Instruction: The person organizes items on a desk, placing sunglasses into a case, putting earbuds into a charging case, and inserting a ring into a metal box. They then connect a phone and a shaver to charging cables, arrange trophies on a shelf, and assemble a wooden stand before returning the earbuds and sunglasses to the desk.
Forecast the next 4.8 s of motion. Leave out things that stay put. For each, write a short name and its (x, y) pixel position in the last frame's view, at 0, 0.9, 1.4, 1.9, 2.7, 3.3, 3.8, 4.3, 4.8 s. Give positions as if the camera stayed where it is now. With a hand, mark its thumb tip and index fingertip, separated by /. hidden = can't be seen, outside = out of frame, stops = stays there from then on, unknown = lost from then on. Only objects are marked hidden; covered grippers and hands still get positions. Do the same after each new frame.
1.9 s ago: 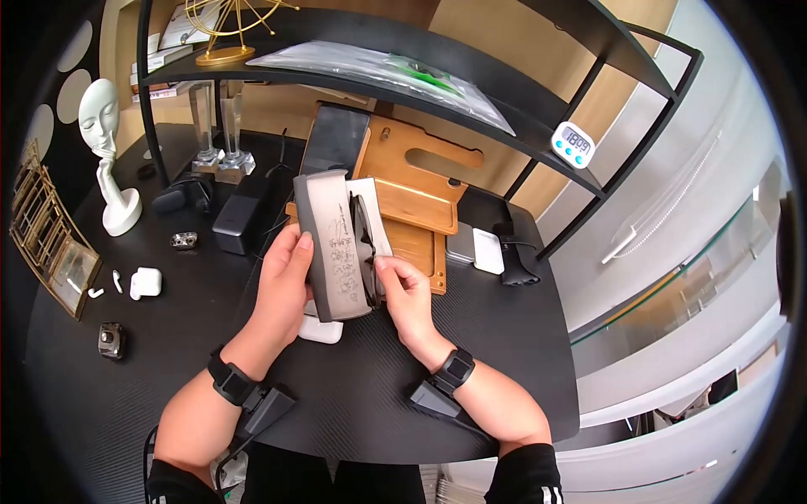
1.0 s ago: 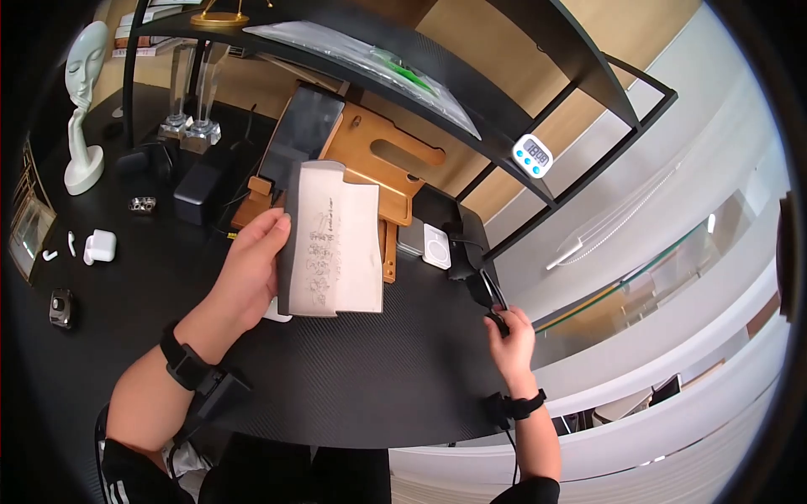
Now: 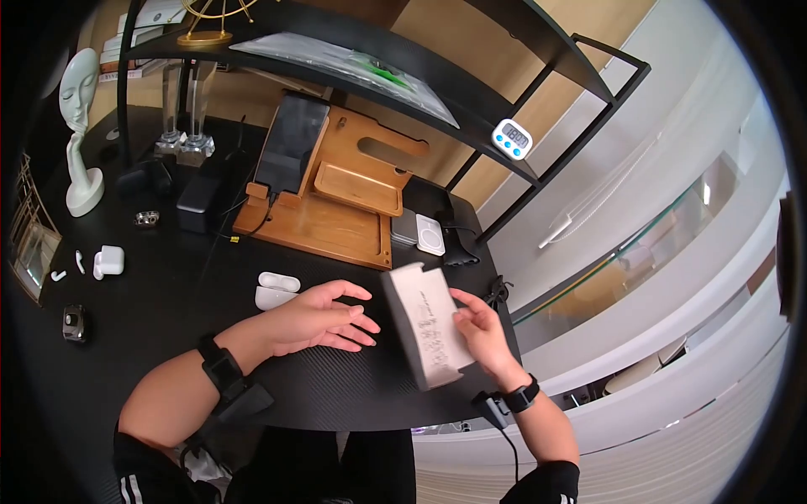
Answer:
gray folding glasses case with pale lining: (427, 325) (467, 338) stops
black folding headphones: (146, 176) (146, 176) (146, 176) (146, 176) (169, 165) (148, 150) (143, 137) (289, 179) (253, 203)
left hand: (359, 308)/(369, 302) (219, 181)/(203, 161) (211, 214)/(202, 185) (195, 171)/(188, 150) (179, 177)/(165, 159) (155, 166)/(154, 156) (115, 168)/(124, 144) (270, 251)/(297, 197) (256, 238)/(259, 227)
right hand: (454, 316)/(450, 291) (274, 211)/(270, 201) (308, 219)/(308, 217) (333, 210)/(316, 223) (323, 206)/(311, 225) (322, 207)/(309, 223) (336, 203)/(317, 217) (305, 197)/(281, 176) (278, 202)/(258, 193)

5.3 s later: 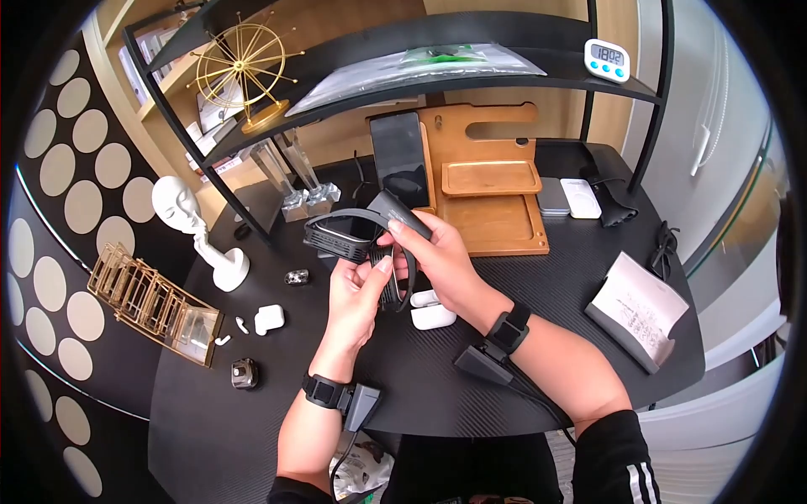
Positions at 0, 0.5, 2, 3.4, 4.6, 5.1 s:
black folding headphones: (368, 242) (399, 232) (323, 316) (309, 352) stops
small wooden tray: (490, 178) (490, 178) (490, 178) (490, 178) (490, 198) (468, 377)
left hand: (387, 257)/(389, 248) (329, 245)/(341, 247) (287, 321)/(284, 302) (450, 239)/(479, 255) (447, 242)/(455, 247) (451, 248)/(454, 253)
right hand: (395, 224)/(388, 227) (436, 198)/(425, 202) (360, 331)/(363, 306) (602, 182)/(597, 175) (547, 200)/(542, 185) (553, 302)/(538, 285)

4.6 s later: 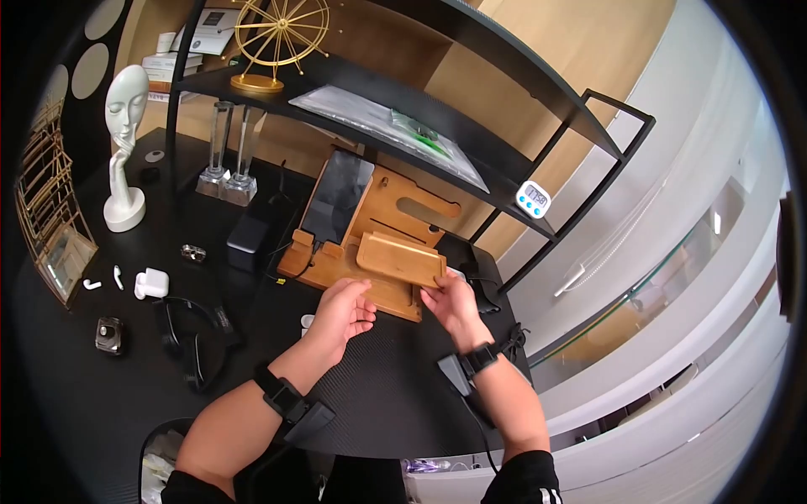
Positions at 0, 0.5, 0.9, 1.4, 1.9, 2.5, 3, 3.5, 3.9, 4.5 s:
small wooden tray: (401, 261) (353, 398) stops
metal tin base with dark insert: (433, 279) (433, 279) (433, 279) hidden hidden (434, 293) (454, 290) (388, 314) (391, 321) (393, 327)
silver metal tin lid: (433, 274) (433, 274) (433, 274) hidden hidden (433, 287) (459, 290) (395, 315) (400, 322) (409, 331)
left hand: (366, 282)/(368, 288) (368, 288)/(367, 293) (396, 316)/(398, 320) (411, 396)/(393, 406) (402, 388)/(377, 399) (401, 387)/(380, 398) (405, 341)/(401, 347) (395, 298)/(395, 316) (396, 308)/(398, 320) (390, 301)/(398, 314)
right hand: (438, 279)/(437, 266) (429, 355)/(417, 340) (430, 294)/(432, 281) (424, 276)/(433, 271) (426, 279)/(437, 270) (424, 300)/(439, 293) (452, 272)/(446, 281) (391, 328)/(397, 296) (396, 335)/(396, 300) (410, 341)/(401, 301)

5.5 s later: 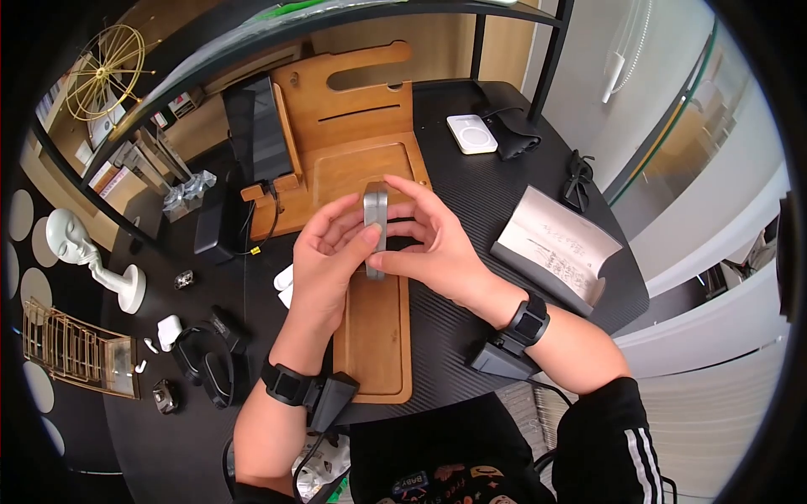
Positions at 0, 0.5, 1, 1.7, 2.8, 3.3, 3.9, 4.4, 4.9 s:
metal tin base with dark insert: (371, 231) (372, 234) (363, 222) (346, 230) (402, 241) (397, 250) (393, 257) (397, 250) (401, 233)
silver metal tin lid: (381, 231) (383, 234) (404, 203) (445, 253) (447, 284) stops
teardrop-shaped metal ring holder: hidden hidden (342, 237) (321, 242) (387, 250) (378, 259) (371, 263) (377, 262) (366, 262)
left hand: (374, 229)/(360, 198) (372, 225)/(366, 199) (330, 209)/(359, 200) (303, 210)/(353, 201) (396, 261)/(388, 218) (389, 269)/(388, 223) (392, 266)/(394, 227) (384, 276)/(397, 226) (361, 266)/(378, 208)
right hand: (374, 264)/(386, 179) (378, 260)/(387, 180) (417, 203)/(405, 172) (449, 228)/(434, 209) (402, 211)/(404, 215) (391, 237)/(379, 209) (387, 259)/(368, 210) (400, 227)/(387, 198) (420, 207)/(411, 185)

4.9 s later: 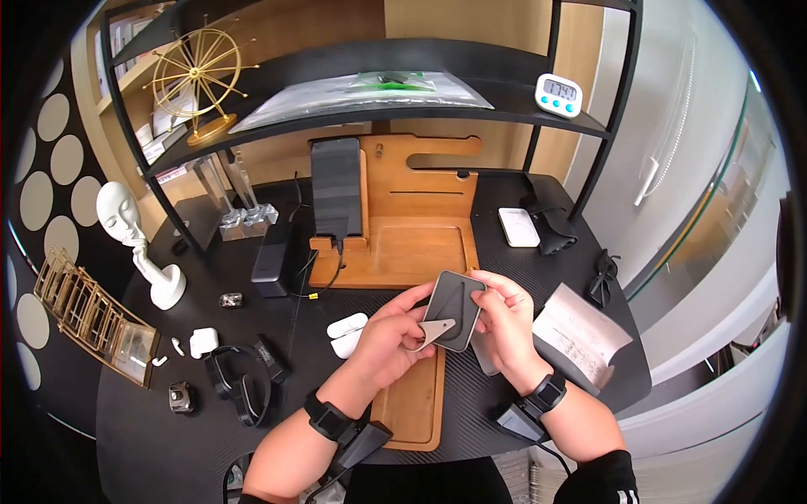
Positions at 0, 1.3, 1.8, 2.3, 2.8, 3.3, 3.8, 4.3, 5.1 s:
metal tin base with dark insert: (453, 310) (418, 262) (208, 269) (210, 283) stops
teardrop-shaped metal ring holder: (434, 331) (389, 331) hidden hidden hidden hidden (151, 429) stops
left hand: (420, 332)/(439, 286) (382, 269)/(399, 284) (193, 269)/(200, 286) (170, 287)/(175, 294) (143, 418)/(147, 407) (154, 416)/(149, 408) (267, 383)/(258, 347) (435, 290)/(432, 272) (417, 283)/(424, 279)
right hand: (475, 292)/(471, 272) (494, 276)/(478, 273) (490, 280)/(470, 283) (488, 281)/(465, 286) (487, 279)/(466, 285) (484, 281)/(468, 286) (484, 283)/(468, 288) (496, 277)/(482, 280) (499, 222)/(505, 209)

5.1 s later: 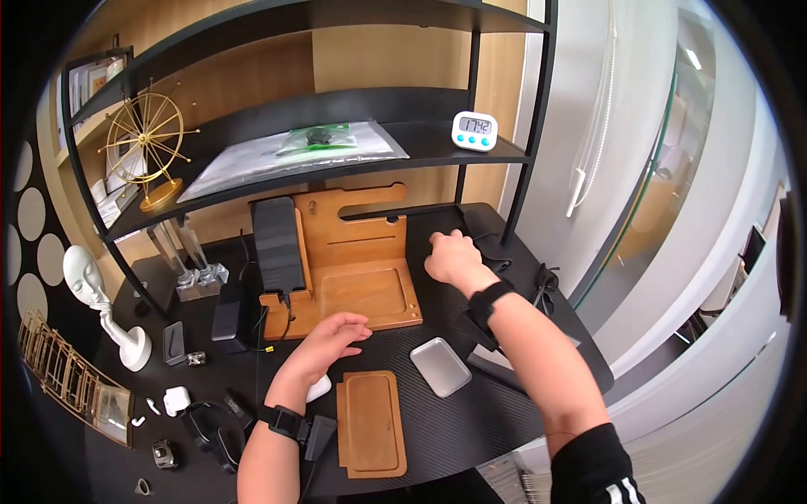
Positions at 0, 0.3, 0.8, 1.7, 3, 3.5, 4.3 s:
white magnetic power bank: (449, 253) (447, 250) (441, 267) (446, 295) (446, 295) (446, 295) hidden
black leather glasses pouch: (490, 256) (490, 256) (490, 256) (474, 240) (363, 282) (339, 277) (336, 277)
dark-framed glasses: hidden hidden hidden hidden (351, 303) (347, 295) (370, 295)
left hand: (360, 326)/(367, 321) (360, 326)/(367, 323) (361, 328)/(368, 324) (359, 326)/(368, 324) (355, 314)/(310, 271) (352, 316)/(300, 268) (351, 312)/(301, 275)
right hand: (431, 259)/(436, 245) (443, 270)/(449, 256) (439, 295)/(442, 289) (498, 233)/(502, 233) (404, 296)/(397, 292) (368, 323)/(376, 307) (390, 295)/(389, 305)

